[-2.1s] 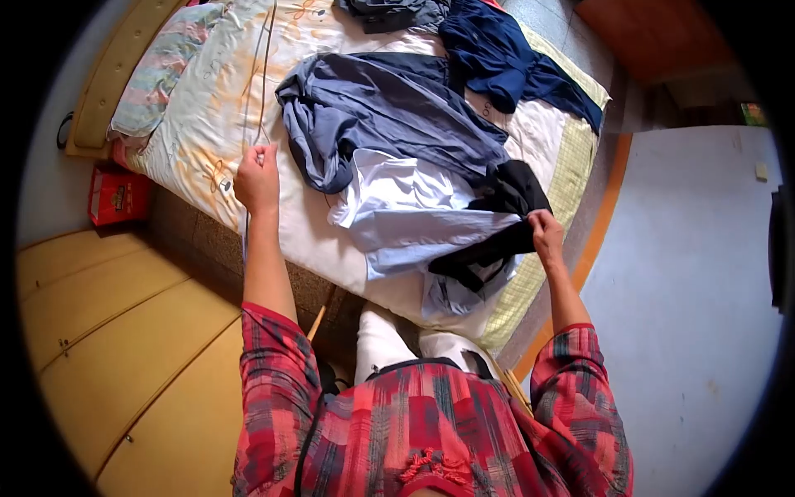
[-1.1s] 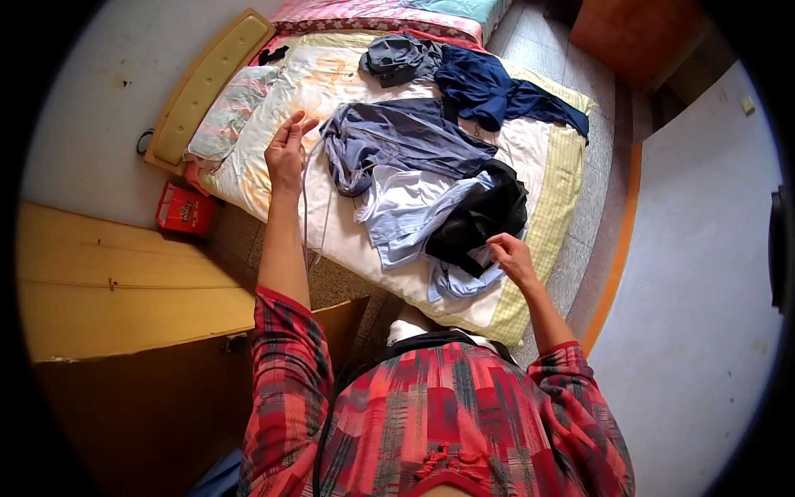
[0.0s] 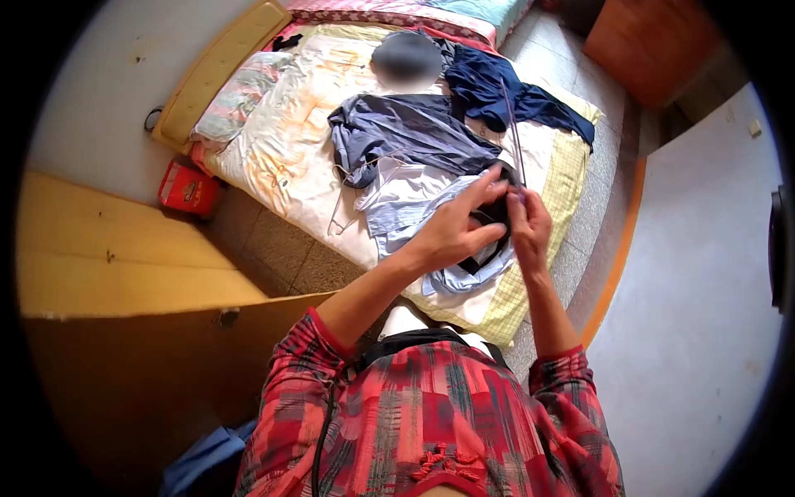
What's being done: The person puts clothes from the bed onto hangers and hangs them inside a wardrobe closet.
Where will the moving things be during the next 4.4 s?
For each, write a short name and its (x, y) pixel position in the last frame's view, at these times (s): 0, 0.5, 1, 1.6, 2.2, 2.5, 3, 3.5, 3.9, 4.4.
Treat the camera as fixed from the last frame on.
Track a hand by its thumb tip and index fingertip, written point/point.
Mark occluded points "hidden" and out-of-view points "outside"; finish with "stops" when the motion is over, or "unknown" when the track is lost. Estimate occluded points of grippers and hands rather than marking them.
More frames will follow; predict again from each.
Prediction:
purple clothes hanger: (517, 155) (530, 261) (546, 291) (566, 301) (588, 280) (576, 280) (558, 257) (550, 262) (535, 249) (497, 212)
black garment with white lining: (478, 255) (478, 255) (478, 255) (478, 255) (478, 255) (478, 255) (478, 255) (478, 255) (478, 255) (418, 235)
black scoop-neck top: (494, 193) (494, 193) (494, 193) (501, 183) (555, 143) (599, 166) (518, 196) (465, 125) (484, 288) (484, 288)
left hand: (501, 229)/(497, 171) (422, 240)/(419, 227) (466, 217)/(463, 180) (472, 167)/(479, 164) (395, 27)/(405, 47) (280, 39)/(306, 36) (293, 127)/(302, 123) (229, 109)/(253, 93) (371, 227)/(370, 214) (399, 242)/(401, 234)
right hand: (514, 197)/(510, 189) (550, 274)/(539, 277) (559, 305)/(549, 305) (573, 314)/(563, 315) (588, 280)/(582, 287) (582, 262)/(579, 274) (558, 253)/(554, 262) (548, 265)/(545, 273) (526, 250)/(526, 259) (480, 214)/(487, 219)

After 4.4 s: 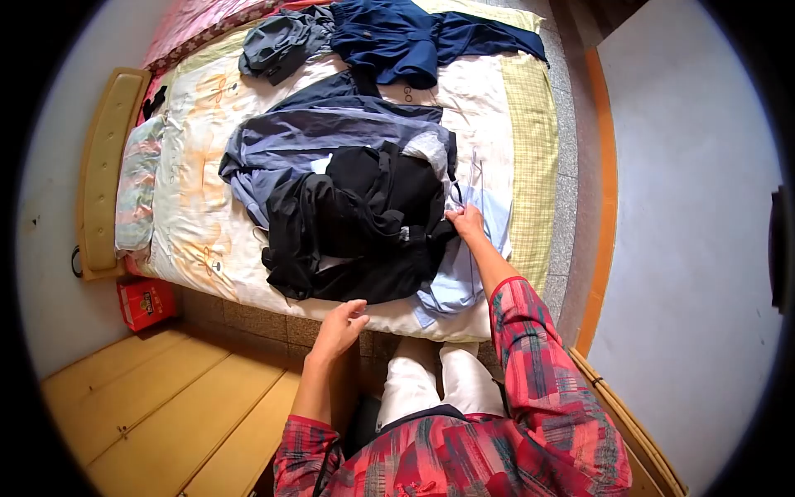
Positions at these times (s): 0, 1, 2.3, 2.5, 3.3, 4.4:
purple clothes hanger: (470, 199) hidden (654, 401) outside outside outside
black garment with white lining: (385, 267) hidden outside outside (425, 495) (395, 493)
left hand: (367, 317)/(364, 302) outside outside outside outside outside

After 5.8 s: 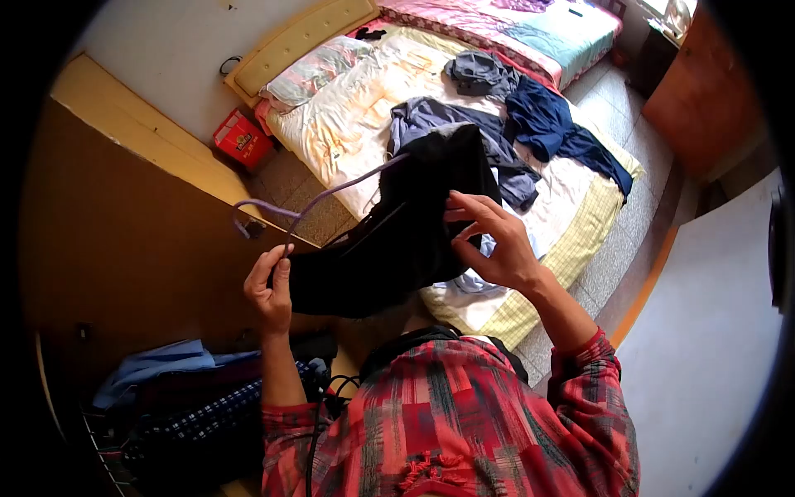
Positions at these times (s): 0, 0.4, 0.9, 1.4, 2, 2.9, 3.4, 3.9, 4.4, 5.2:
purple clothes hanger: (325, 211) (298, 224) (298, 215) (201, 337) (152, 433) outside hidden hidden hidden hidden
black garment with white lining: (391, 236) (363, 250) (359, 269) (321, 278) (212, 437) outside (205, 468) stops
left hand: (285, 259)/(287, 247) (256, 264)/(257, 255) (230, 271)/(226, 257) (203, 309)/(194, 296) outside/(167, 485) (194, 488)/outside (197, 493)/outside (244, 364)/(245, 359) (335, 298)/(339, 292) (369, 262)/(371, 260)
right hand: (462, 240)/(453, 192) (435, 167)/(425, 140) (421, 184)/(422, 175) (372, 157)/(382, 153) (159, 379)/(164, 366) (145, 490)/(143, 482) (164, 483)/(154, 477) (366, 324)/(369, 320) (412, 234)/(413, 236) (412, 168)/(414, 167)

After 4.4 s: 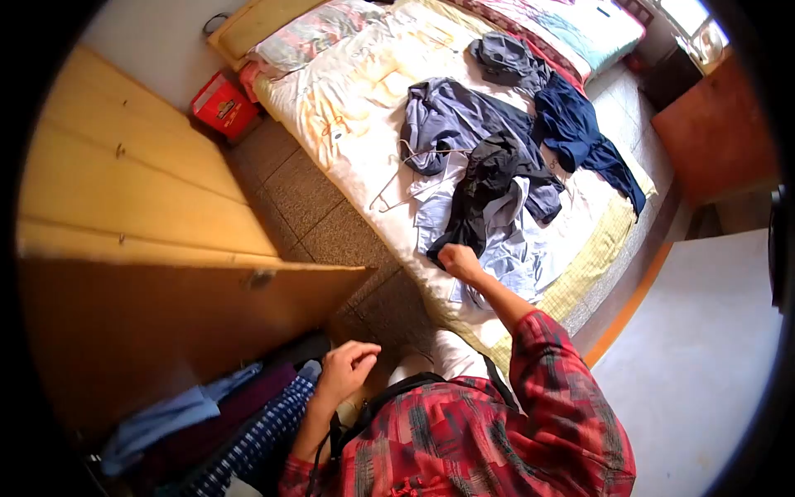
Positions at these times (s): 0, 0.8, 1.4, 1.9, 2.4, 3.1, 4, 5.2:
pale pink clothes hanger: (410, 171) (411, 183) (493, 154) (546, 151) (699, 267) hidden (749, 287) (522, 309)
black scoop-neck top: (484, 186) (496, 168) (478, 197) (490, 183) (556, 275) (665, 309) (640, 258) (565, 280)
left hand: (373, 357)/(376, 349) (401, 299)/(401, 294) (401, 297)/(403, 289) (394, 326)/(400, 316) (425, 351)/(432, 334) (539, 327)/(545, 284) (504, 216)/(529, 187) (569, 323)/(565, 322)
right hand: (442, 256)/(442, 257) (433, 163)/(435, 162) (487, 172)/(496, 171) (542, 189)/(540, 189) (716, 247)/(715, 232) unknown

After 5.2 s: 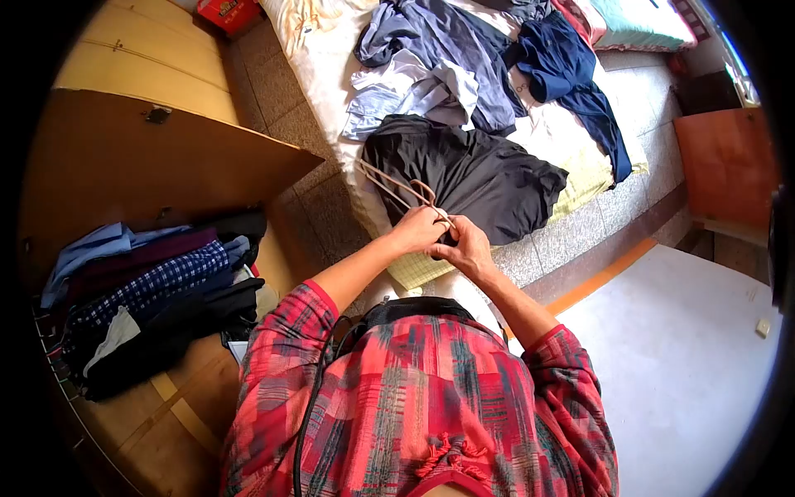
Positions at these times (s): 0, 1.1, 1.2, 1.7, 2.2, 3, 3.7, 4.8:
pale pink clothes hanger: (404, 196) (737, 178) (710, 179) (564, 129) (536, 132) (552, 300) (504, 273) (389, 266)
black scoop-neck top: (466, 180) (462, 165) (447, 183) (361, 295) (378, 297) (428, 305) (422, 320) (327, 311)
left hand: (448, 225)/(448, 225) (281, 156)/(290, 139) (243, 181)/(265, 162) (277, 209)/(333, 224) (298, 295)/(328, 251) (387, 305)/(393, 244) (422, 281)/(427, 220) (224, 335)/(233, 279)

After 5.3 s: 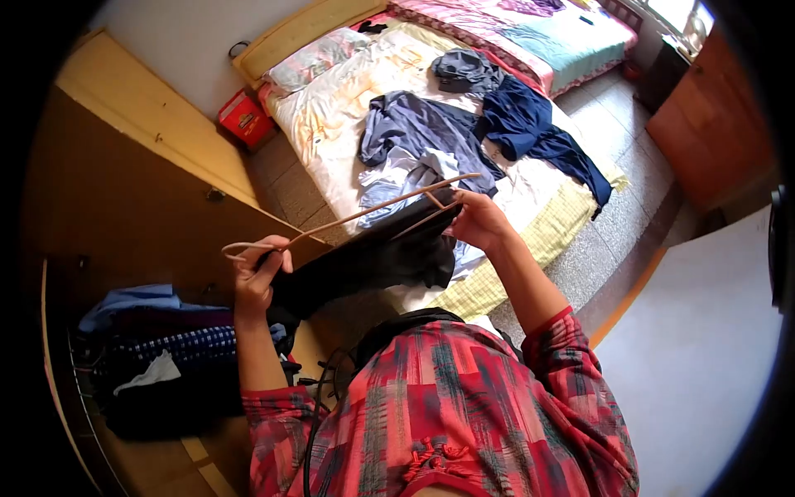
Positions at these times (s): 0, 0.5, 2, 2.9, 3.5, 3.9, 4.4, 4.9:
pale pink clothes hanger: (342, 226) (350, 232) (141, 378) (172, 335) (144, 334) (128, 332) (141, 334) (164, 360)
black scoop-neck top: (379, 258) (388, 257) (229, 421) (267, 379) (291, 336) (295, 344) (293, 368) (270, 395)
left hand: (276, 256)/(282, 243) (322, 250)/(327, 243) (191, 464)/(179, 454) (183, 428)/(173, 413) (161, 425)/(157, 419) (159, 440)/(152, 432) (155, 440)/(143, 430) (170, 413)/(158, 412)
right hand: (454, 193)/(446, 190) (433, 189)/(430, 174) (163, 289)/(185, 284) (258, 211)/(288, 205) (310, 203)/(302, 191) (252, 36)/(251, 67) (227, 195)/(239, 196) (250, 274)/(258, 264)

